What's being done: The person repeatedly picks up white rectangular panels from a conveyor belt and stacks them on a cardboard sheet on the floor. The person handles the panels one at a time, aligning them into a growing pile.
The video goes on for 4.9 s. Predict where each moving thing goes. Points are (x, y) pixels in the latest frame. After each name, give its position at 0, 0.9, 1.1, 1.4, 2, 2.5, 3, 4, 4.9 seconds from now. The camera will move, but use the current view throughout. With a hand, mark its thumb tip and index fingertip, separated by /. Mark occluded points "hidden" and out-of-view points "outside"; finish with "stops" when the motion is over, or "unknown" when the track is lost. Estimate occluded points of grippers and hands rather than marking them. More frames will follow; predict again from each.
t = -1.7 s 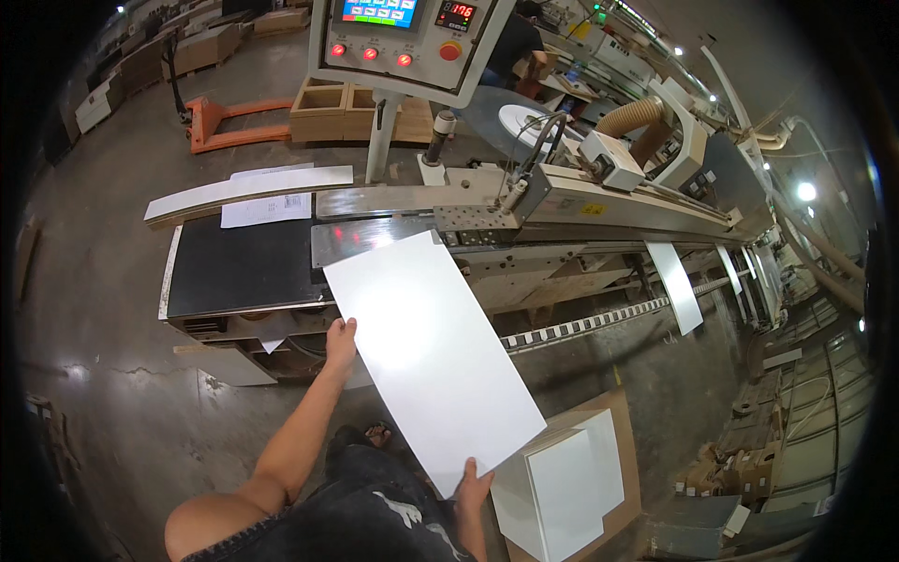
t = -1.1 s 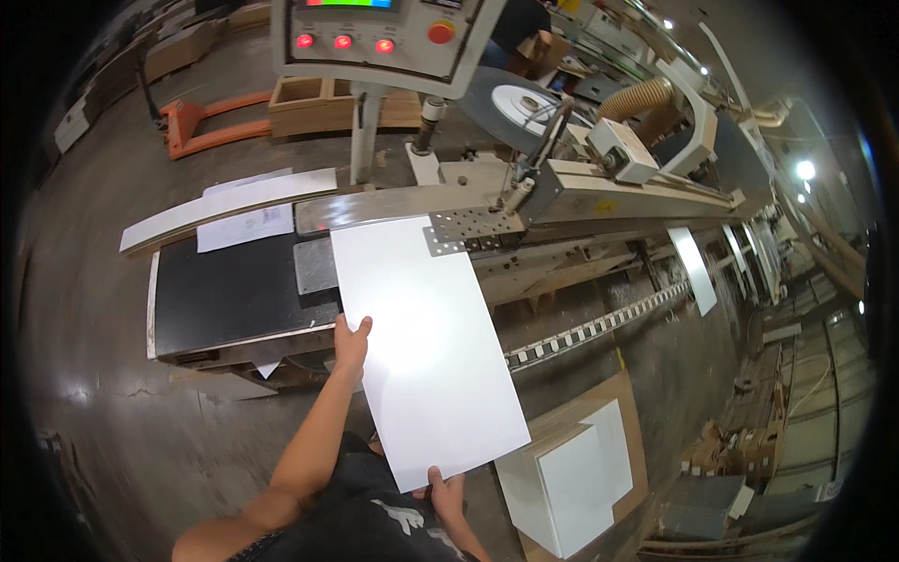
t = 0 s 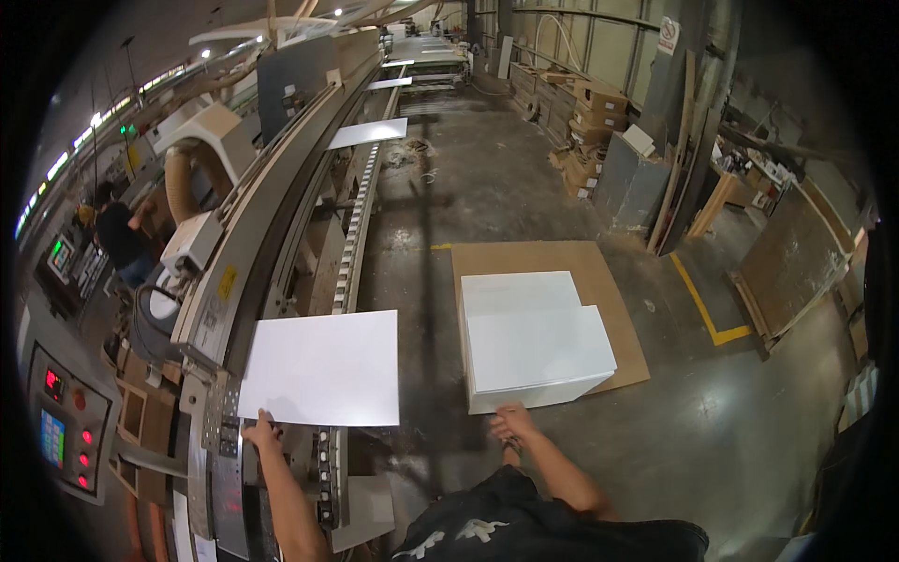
white rectangular panel: (326, 368) (379, 105) stops
white rectangular panel: (541, 348) (538, 351) (537, 352) (537, 372) (529, 385) (397, 434) (341, 480) (327, 434) (345, 196)
left hand: (262, 414)/(248, 426) (391, 546)/(380, 551) (396, 502)/(384, 510) (450, 412)/(443, 421) (507, 398)/(495, 395) (409, 491)/(403, 491) (323, 536)/(325, 541) (291, 478)/(285, 485) (297, 458)/(297, 460)
right hand: (494, 410)/(496, 410) (595, 382)/(608, 381) (591, 394)/(598, 398) (591, 425)/(586, 435) (601, 409)/(594, 418) (511, 397)/(513, 403) (453, 485)/(455, 477) (406, 474)/(412, 460) (472, 396)/(478, 410)

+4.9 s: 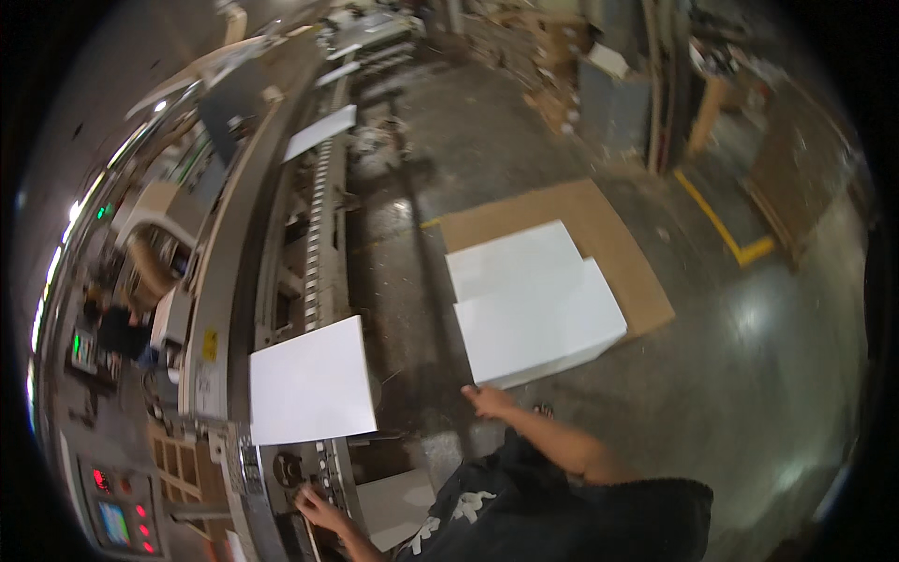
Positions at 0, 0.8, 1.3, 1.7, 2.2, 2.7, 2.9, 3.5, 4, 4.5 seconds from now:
white rectangular panel: (541, 323) (534, 328) (534, 354) (545, 356) (451, 391) (377, 483) (352, 493) (334, 488) (339, 462) (323, 409)
left hand: (307, 486)/(310, 486) (421, 518)/(423, 528) (444, 428)/(440, 433) (507, 368)/(499, 369) (438, 433)/(429, 433) (376, 546)/(387, 545) (339, 549)/(350, 548) (334, 536)/(337, 535) (325, 509)/(326, 507) (306, 458)/(311, 460)
right hand: (465, 391)/(479, 402) (608, 342)/(619, 348) (606, 397)/(597, 405) (630, 390)/(626, 400) (563, 367)/(564, 373) (463, 421)/(471, 414) (444, 474)/(453, 467) (411, 513)/(425, 518) (400, 473)/(417, 458) (392, 429)/(409, 432)

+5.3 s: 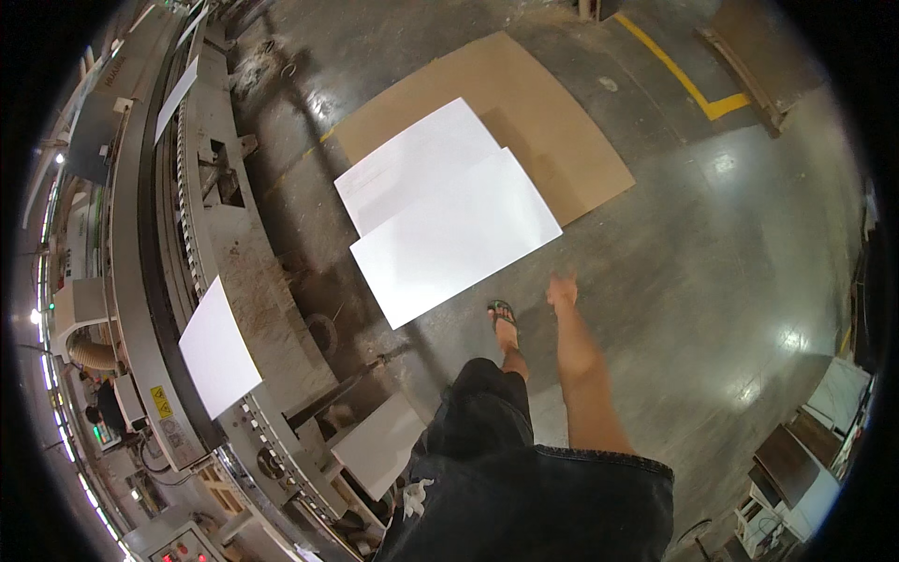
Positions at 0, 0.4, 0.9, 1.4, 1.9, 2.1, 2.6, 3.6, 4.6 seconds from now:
white rectangular panel: (457, 239) (455, 239) (461, 285) (442, 306) (343, 413) (343, 454) (320, 476) (296, 435) (167, 271)
left hand: (399, 481)/(394, 479) (404, 501)/(403, 501) (397, 400)/(400, 399) (429, 335)/(421, 328) (369, 464)/(365, 462) (378, 499)/(373, 495) (338, 516)/(337, 511) (303, 488)/(305, 484) (276, 449)/(274, 443)
right hand: (553, 273)/(568, 269) (546, 244)/(564, 242) (560, 322)/(564, 327) (571, 318)/(565, 325) (421, 325)/(440, 329) (386, 368)/(403, 360) (368, 458)/(370, 440) (337, 438)/(346, 430) (504, 335)/(515, 333)

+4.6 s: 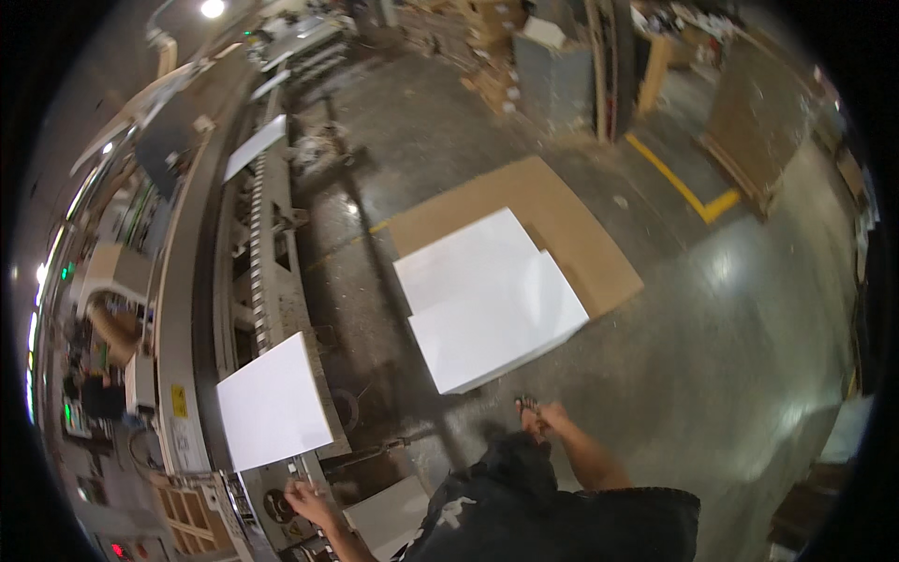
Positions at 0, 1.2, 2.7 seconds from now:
white rectangular panel: (497, 323) (503, 360) (364, 521)
left hand: (301, 483)/(298, 479) (434, 447)/(438, 457) outside
right hand: (536, 407)/(544, 408) (586, 394)/(585, 402) (426, 476)/(430, 465)

